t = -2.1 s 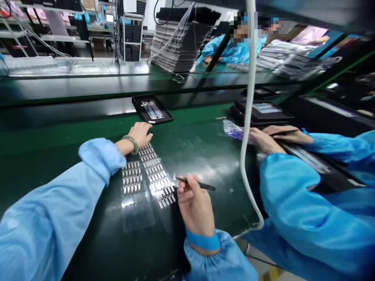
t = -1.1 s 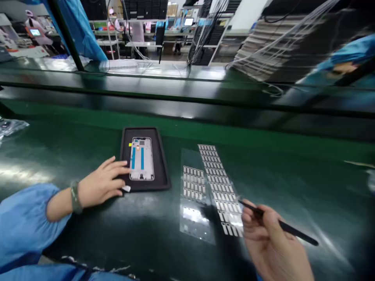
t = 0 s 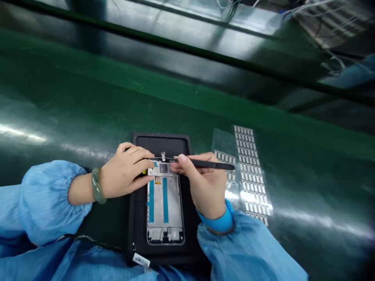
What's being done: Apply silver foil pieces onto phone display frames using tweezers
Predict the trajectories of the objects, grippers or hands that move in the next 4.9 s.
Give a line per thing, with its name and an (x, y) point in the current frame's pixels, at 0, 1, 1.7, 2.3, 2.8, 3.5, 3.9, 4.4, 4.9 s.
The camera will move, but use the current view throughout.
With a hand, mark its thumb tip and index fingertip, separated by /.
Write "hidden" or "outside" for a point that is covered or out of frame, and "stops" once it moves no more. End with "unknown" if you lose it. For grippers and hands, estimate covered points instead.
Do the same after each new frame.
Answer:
black tweezers: (199, 163) (193, 171) (192, 172) (192, 172) (192, 172) (191, 173) (192, 173) (192, 152) (187, 154)
small silver foil piece: (163, 156) (158, 161) stops
right hand: (180, 156)/(188, 159) (170, 164)/(179, 168) (170, 165)/(177, 168) (169, 165)/(177, 168) (169, 165)/(176, 168) (169, 165)/(176, 168) (169, 165)/(177, 168) (172, 151)/(181, 148) (166, 154)/(174, 152)

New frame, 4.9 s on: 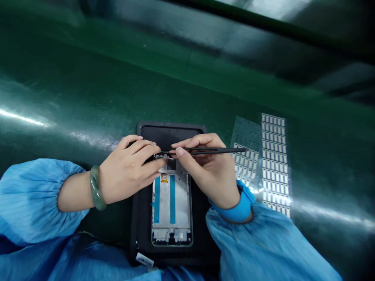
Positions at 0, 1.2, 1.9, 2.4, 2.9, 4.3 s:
left hand: (160, 168)/(166, 161) (160, 168)/(165, 162) (160, 168)/(164, 162) (163, 180)/(163, 163) stops
right hand: (176, 149)/(187, 146) (179, 152)/(189, 150) (178, 152)/(184, 150) (176, 151)/(180, 152) (180, 148)/(187, 147) (179, 150)/(185, 147)

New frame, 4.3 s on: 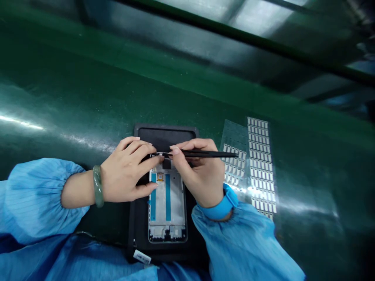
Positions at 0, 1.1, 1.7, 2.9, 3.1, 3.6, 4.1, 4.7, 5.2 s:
black tweezers: (198, 154) (188, 156) (208, 154) (325, 225) (347, 238) (303, 208) (283, 192) (318, 207) (365, 239)
black tray with phone display frame: (166, 194) (166, 194) (171, 213) (249, 83) (275, 39) stops
small silver foil piece: hidden hidden hidden hidden hidden hidden (234, 184) (266, 188) (280, 195)
left hand: (157, 181)/(162, 159) (156, 180)/(153, 160) (159, 179)/(154, 161) unknown
right hand: (173, 150)/(179, 148) (168, 153)/(174, 157) (183, 150)/(190, 151) unknown

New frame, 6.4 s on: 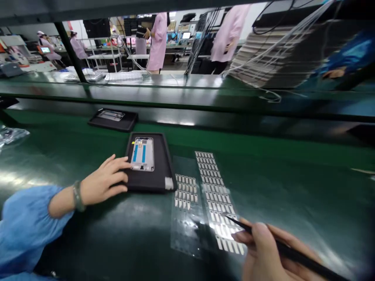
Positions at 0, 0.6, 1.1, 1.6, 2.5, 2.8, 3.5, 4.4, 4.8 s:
black tweezers: (280, 247) (188, 192) (142, 172) (141, 172) (142, 174) stops
black tray with phone display frame: (148, 162) (109, 228) (112, 217) (117, 219) stops
small silver foil piece: (224, 214) (164, 189) (125, 180) stops
left hand: (125, 186)/(126, 184) (98, 238)/(104, 229) (116, 194)/(116, 190) (115, 194)/(117, 190) (115, 195)/(116, 190) (115, 195)/(116, 190) (116, 195)/(117, 189) (115, 194)/(119, 188) (115, 194)/(120, 187)
right hand: (253, 219)/(262, 225) (177, 181)/(185, 183) (129, 169)/(136, 173) (128, 169)/(134, 173) stops

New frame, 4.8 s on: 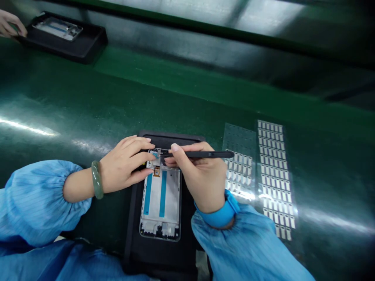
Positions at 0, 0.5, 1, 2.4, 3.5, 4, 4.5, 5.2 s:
black tweezers: (198, 155) (199, 160) (198, 158) (195, 149) (198, 145) (198, 147) (194, 148) (192, 150)
small silver foil piece: (159, 153) (157, 159) (155, 162) (160, 152) (160, 150) (159, 151) (159, 150) hidden
left hand: (151, 168)/(156, 160) (152, 160)/(152, 161) (150, 166)/(150, 165) (151, 170)/(160, 158) (151, 168)/(161, 155) stops
right hand: (173, 144)/(180, 151) (170, 151)/(178, 155) (172, 151)/(177, 154) (172, 143)/(178, 147) (174, 140)/(182, 140) (174, 140)/(180, 141) (171, 143)/(178, 143) (170, 144)/(173, 144)

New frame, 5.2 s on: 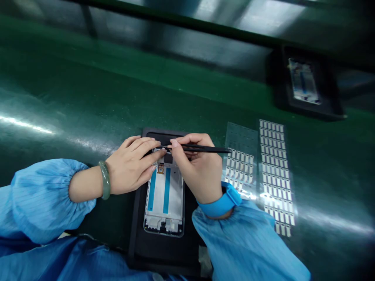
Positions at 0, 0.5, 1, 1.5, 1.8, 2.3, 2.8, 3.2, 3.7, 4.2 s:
black tweezers: (196, 148) (200, 145) (198, 145) (197, 145) (197, 144) (196, 144) (194, 146) (198, 145) (195, 141) (193, 141)

